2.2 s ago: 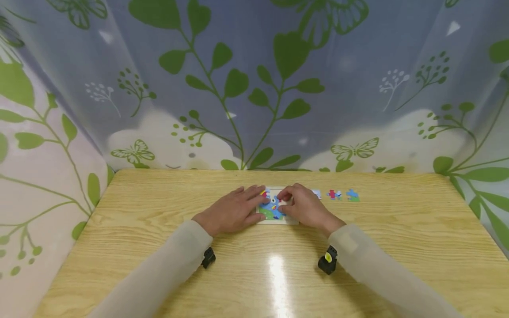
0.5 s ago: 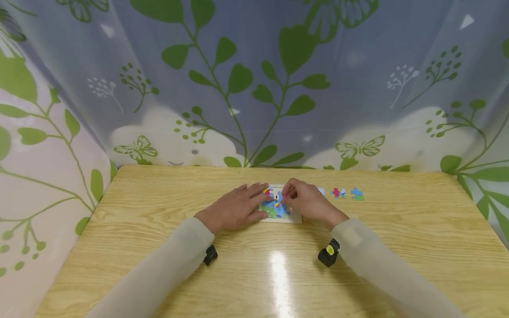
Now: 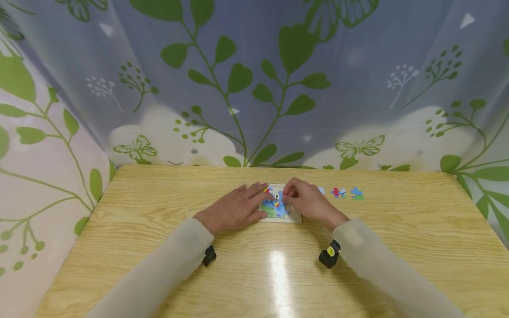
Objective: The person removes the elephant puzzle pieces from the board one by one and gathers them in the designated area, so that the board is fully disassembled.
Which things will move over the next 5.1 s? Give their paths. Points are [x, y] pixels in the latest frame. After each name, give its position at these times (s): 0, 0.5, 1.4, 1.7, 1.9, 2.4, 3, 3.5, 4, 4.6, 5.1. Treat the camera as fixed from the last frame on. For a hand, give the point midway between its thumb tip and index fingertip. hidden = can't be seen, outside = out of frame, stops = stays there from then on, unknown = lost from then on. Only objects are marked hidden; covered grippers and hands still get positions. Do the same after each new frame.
blue puzzle piece with eye and tusk: [278, 199] [277, 199] [277, 199] [276, 199] [281, 195] [306, 190] [340, 201] [342, 208] stops
right hand: [282, 195] [281, 196] [280, 194] [279, 194] [283, 191] [307, 185] [338, 196] [340, 203] [341, 204] [341, 205] [339, 200]

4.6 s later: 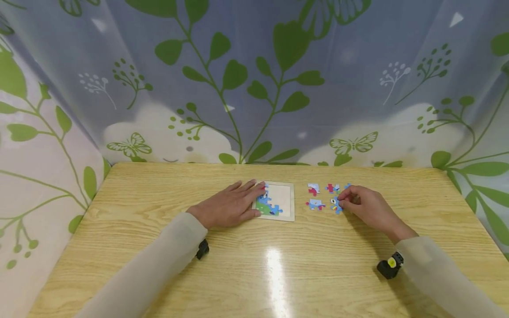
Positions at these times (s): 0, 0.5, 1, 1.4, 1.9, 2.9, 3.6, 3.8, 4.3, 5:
blue and green puzzle piece: [275, 210] [275, 210] [275, 210] [275, 210] [275, 210] [282, 204] [335, 205] [343, 204] [355, 206] [353, 206]
right hand: [335, 201] [333, 196] [294, 199] [278, 203] [277, 207] [287, 200] [334, 198] [343, 197] [355, 198] [351, 199]

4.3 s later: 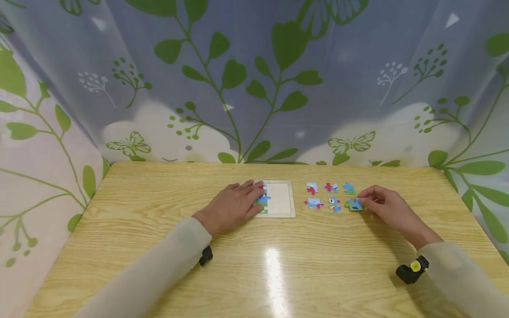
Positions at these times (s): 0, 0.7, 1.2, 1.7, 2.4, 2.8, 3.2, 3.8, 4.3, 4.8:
right hand: [353, 197] [348, 198] [347, 200] [345, 190] [303, 184] [288, 185] [277, 185] [270, 188] stops

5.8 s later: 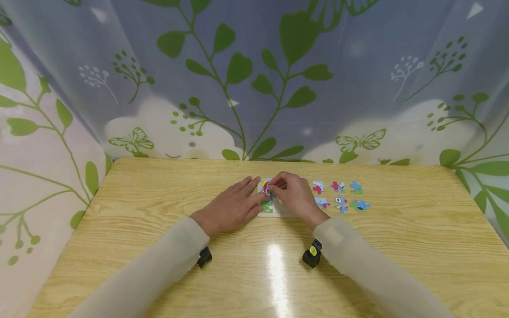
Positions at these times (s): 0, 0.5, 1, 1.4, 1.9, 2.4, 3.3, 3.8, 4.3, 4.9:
yellow and red corner puzzle piece: [267, 186] [275, 182] [306, 200] [320, 213] [321, 225] stops
right hand: [268, 186] [280, 182] [308, 193] [319, 208] [320, 218] [321, 217] [318, 207] [297, 196] [276, 194] [273, 197]

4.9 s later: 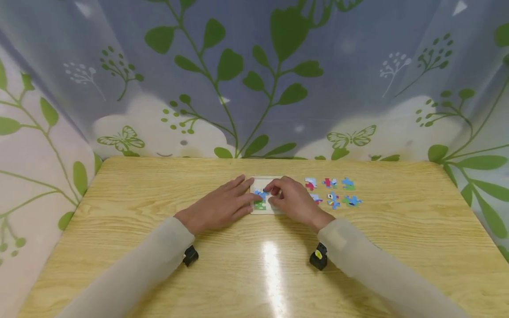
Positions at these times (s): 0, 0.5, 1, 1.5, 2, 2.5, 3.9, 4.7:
blue edge puzzle piece: [260, 195] [261, 195] [260, 195] [261, 195] [260, 195] [260, 195] [311, 206] [335, 218]
right hand: [266, 194] [265, 193] [263, 192] [262, 192] [263, 191] [264, 191] [313, 201] [335, 212]

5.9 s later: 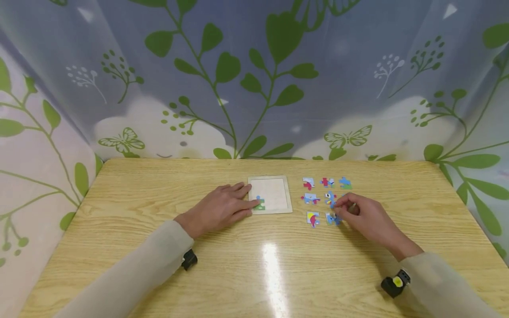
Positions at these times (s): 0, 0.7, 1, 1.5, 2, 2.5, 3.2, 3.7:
green corner puzzle piece: [260, 205] [260, 205] [260, 205] [260, 205] [258, 204] [259, 202] [296, 204] [333, 210]
right hand: [329, 207] [285, 194] [267, 198] [261, 202] [261, 202] [263, 198] [299, 199] [333, 204]

